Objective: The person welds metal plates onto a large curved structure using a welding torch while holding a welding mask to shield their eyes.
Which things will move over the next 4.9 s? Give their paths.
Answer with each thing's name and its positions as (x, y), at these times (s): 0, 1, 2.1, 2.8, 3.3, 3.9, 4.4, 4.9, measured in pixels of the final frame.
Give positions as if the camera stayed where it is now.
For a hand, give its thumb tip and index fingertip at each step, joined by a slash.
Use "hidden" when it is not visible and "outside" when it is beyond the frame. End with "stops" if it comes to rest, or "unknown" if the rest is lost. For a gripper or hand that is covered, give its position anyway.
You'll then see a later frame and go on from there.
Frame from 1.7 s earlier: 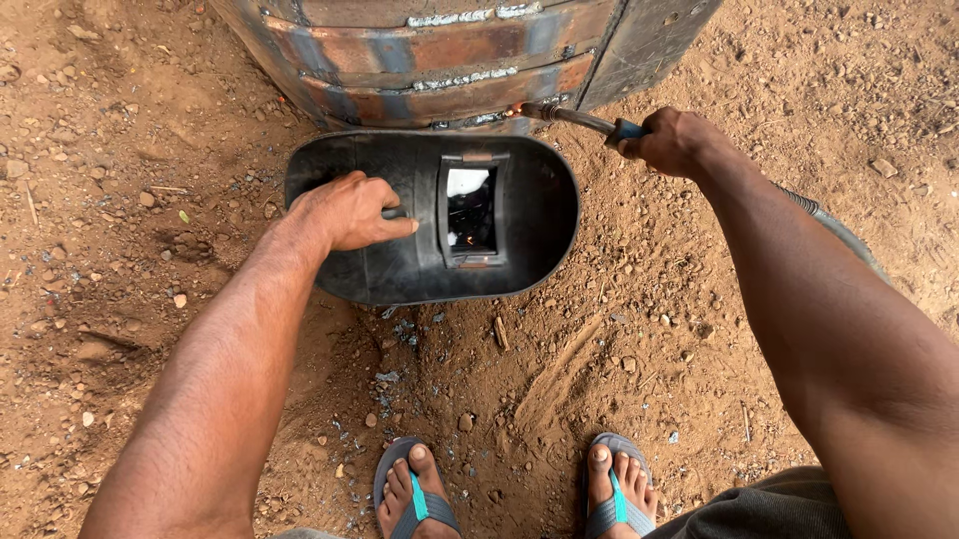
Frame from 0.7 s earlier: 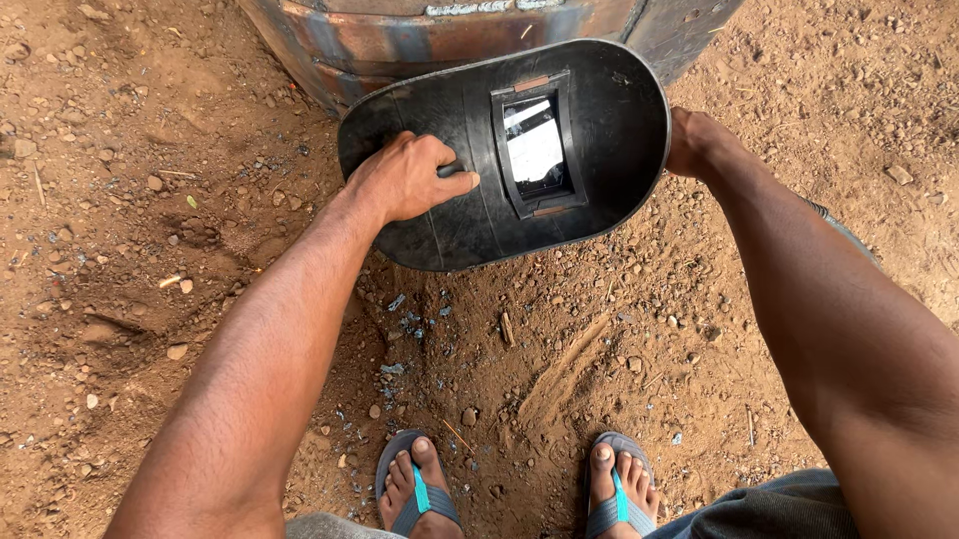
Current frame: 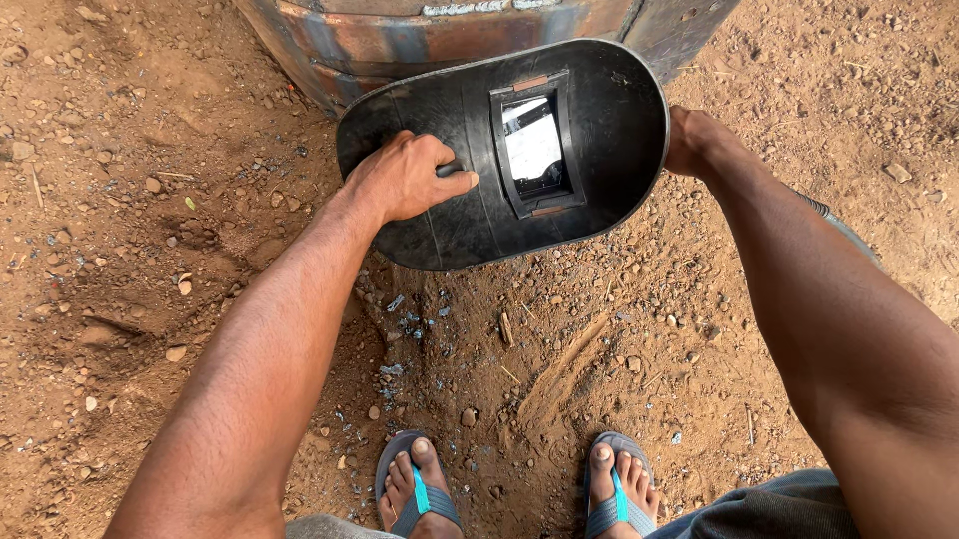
black handheld welding mask: (502, 156) (395, 203) (392, 187) (521, 146) (522, 144) (524, 146) (509, 151) (387, 297)
blue-handled welding torch with cable: hidden (647, 126) (659, 121) hidden hidden hidden hidden (669, 207)
left hand: (472, 182)/(444, 183) (391, 216)/(368, 197) (381, 209)/(360, 188) (495, 175)/(462, 183) (494, 174)/(463, 187) (494, 176)/(461, 188) (481, 182)/(453, 179) (380, 298)/(359, 274)
right hand: (639, 135)/(656, 131) (640, 144)/(658, 155) (653, 138)/(669, 151) (659, 134)/(675, 144) (668, 132)/(686, 135) (665, 129)/(683, 129) (650, 131)/(675, 143) (666, 215)/(688, 221)

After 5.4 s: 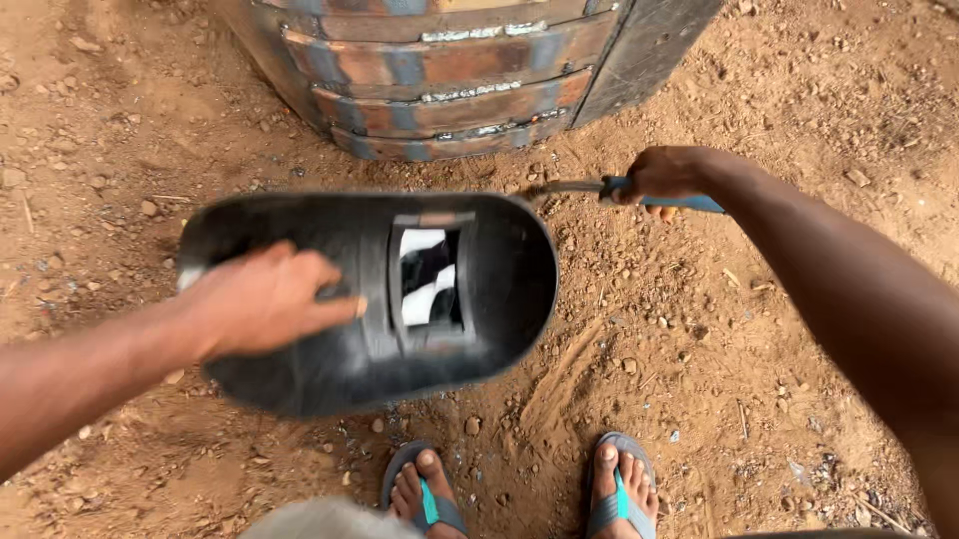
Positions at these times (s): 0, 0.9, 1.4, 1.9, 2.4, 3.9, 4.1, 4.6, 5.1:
black handheld welding mask: (370, 301) (365, 180) (505, 141) (516, 150) (513, 147) (418, 160) (376, 140) (377, 123) (477, 144)
blue-handled welding torch with cable: (616, 187) (618, 139) (662, 150) (678, 161) (676, 160) (618, 141) (614, 137) (615, 136) (632, 145)
left hand: (349, 316)/(338, 286) (363, 215)/(332, 199) (481, 184)/(451, 171) (490, 188)/(455, 198) (479, 186)/(456, 178) (399, 187)/(366, 186) (361, 178)/(333, 174) (365, 163)/(338, 164) (447, 175)/(421, 171)
right hand: (613, 196)/(622, 205) (605, 149)/(640, 157) (610, 153)/(644, 167) (624, 154)/(642, 155) (623, 163)/(639, 153) (603, 152)/(638, 167) (600, 151)/(634, 162) (600, 151)/(634, 157) (605, 147)/(646, 160)

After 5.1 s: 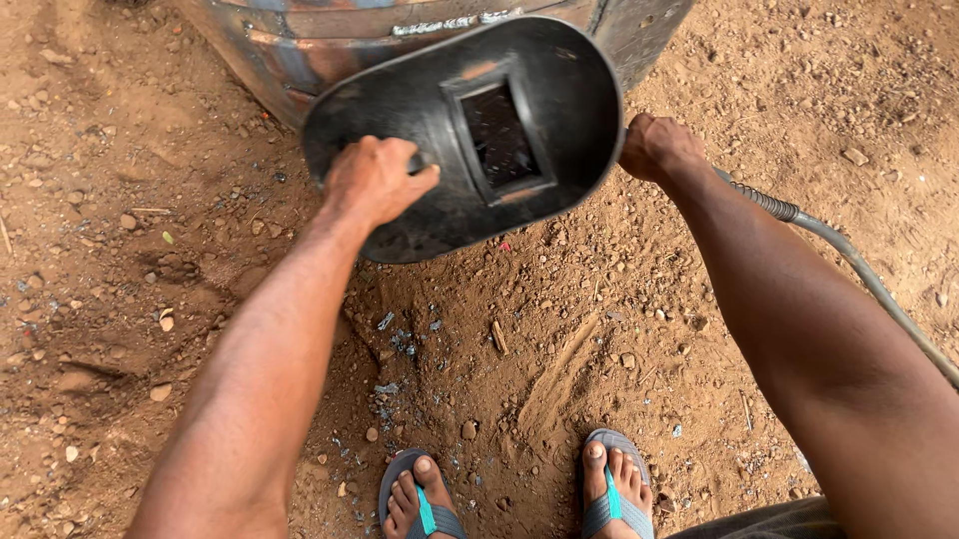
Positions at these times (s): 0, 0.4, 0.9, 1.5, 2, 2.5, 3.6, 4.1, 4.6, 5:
black handheld welding mask: (463, 138) (499, 150) (500, 148) (501, 147) (488, 156) (352, 206) (448, 148) (490, 156) (336, 159) (303, 177)
blue-handled welding torch with cable: (625, 138) (668, 150) (671, 152) (674, 153) (654, 143) (618, 124) (617, 132) (657, 144) (498, 102) (518, 102)
left hand: (432, 169)/(408, 165) (463, 181)/(439, 171) (461, 179)/(440, 168) (462, 177)/(443, 163) (448, 182)/(429, 171) (334, 226)/(315, 212) (420, 181)/(393, 166) (453, 184)/(435, 165) (382, 189)/(350, 174) (241, 260)/(202, 255)
right hand: (596, 140)/(639, 153) (622, 148)/(639, 158) (617, 156)/(635, 151) (615, 155)/(635, 148) (613, 142)/(642, 149) (603, 138)/(641, 144) (594, 141)/(635, 158) (613, 143)/(643, 146) (527, 113)/(540, 110) (252, 151)/(275, 139)

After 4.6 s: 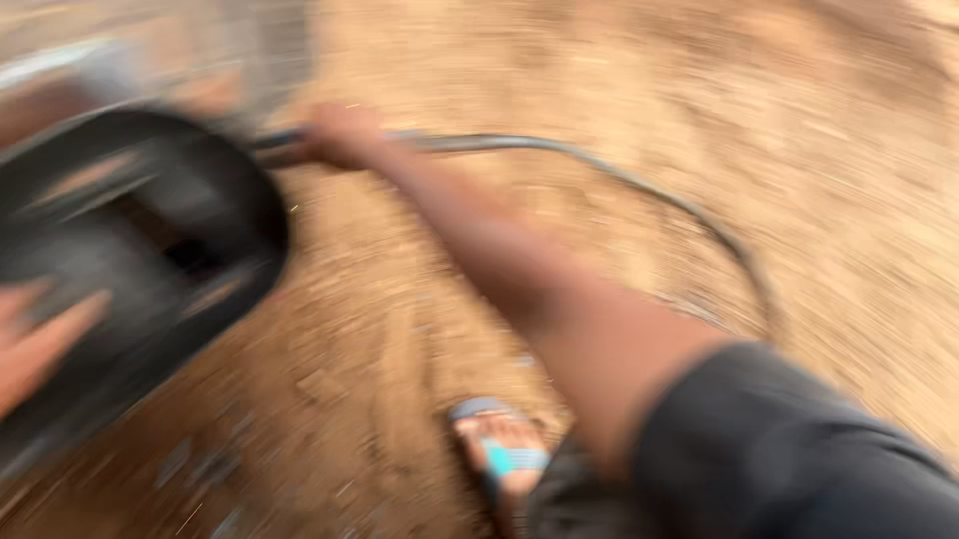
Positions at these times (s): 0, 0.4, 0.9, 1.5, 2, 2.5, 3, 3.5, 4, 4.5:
black handheld welding mask: (112, 269) (83, 302) (48, 340) (8, 384) (64, 303) (171, 230) (271, 207) (273, 207) (271, 209) (182, 250)
blue-handled welding torch with cable: (285, 145) (303, 139) (328, 131) (360, 121) (394, 134) (390, 139) hidden hidden hidden (393, 133)
left hand: (184, 279)/(143, 277) (54, 419)/outside (22, 474)/outside (7, 425)/outside (68, 345)/(15, 333) (158, 275)/(119, 261) (235, 254)/(220, 243) (236, 254)/(221, 237) (233, 256)/(220, 246) (173, 291)/(135, 283)
right hand: (320, 147)/(334, 139) outside/(14, 277) outside (353, 138)/(389, 120) (381, 148)/(422, 152) (378, 154)/(423, 160) (406, 150)/(431, 150) (406, 155)/(424, 148) (403, 156)/(417, 139) (383, 146)/(425, 146)

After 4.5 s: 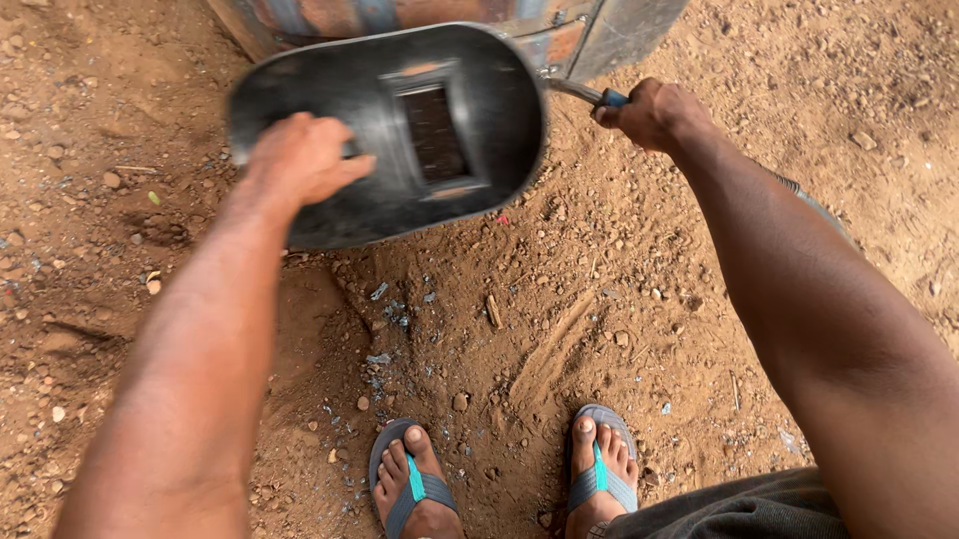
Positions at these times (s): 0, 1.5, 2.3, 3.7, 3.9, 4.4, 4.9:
black handheld welding mask: (390, 135) (487, 119) (479, 129) (370, 157) (426, 122) (496, 120) (503, 121)
left hand: (371, 167)/(342, 147) (445, 153)/(425, 135) (437, 154)/(421, 137) (352, 185)/(320, 172) (401, 159)/(372, 142) (454, 153)/(438, 131) (458, 154)/(444, 133)
right hand: (599, 110)/(635, 125) (601, 127)/(637, 115) (602, 139)/(630, 99) (602, 111)/(643, 120) (605, 111)/(646, 127) (622, 126)/(649, 116) (630, 124)/(652, 127)

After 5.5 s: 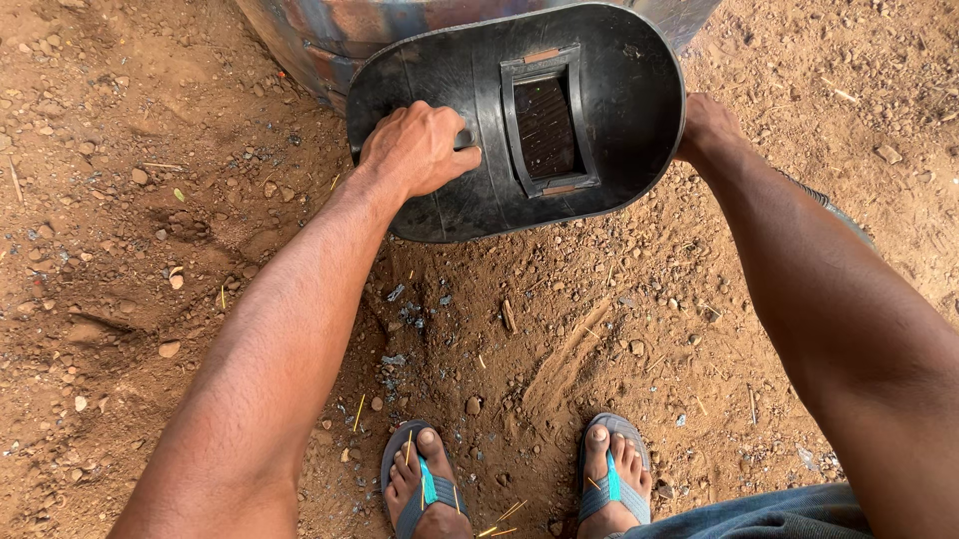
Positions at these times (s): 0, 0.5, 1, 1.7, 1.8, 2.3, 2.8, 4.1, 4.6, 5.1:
black handheld welding mask: (514, 123) (437, 117) (347, 112) (488, 112) (496, 118) (514, 119) (517, 121) (327, 154) (448, 115) (519, 119)
left hand: (469, 154)/(455, 131) (417, 155)/(389, 145) (335, 148)/(304, 122) (446, 145)/(427, 124) (450, 147)/(436, 123) (466, 148)/(450, 132) (467, 151)/(452, 142) (319, 182)/(284, 166) (420, 150)/(392, 131) (468, 150)/(455, 130)
right hand: (639, 124)/(665, 131) (626, 108)/(662, 121) (621, 107)/(662, 115) (641, 108)/(667, 126) (645, 110)/(668, 121) unknown

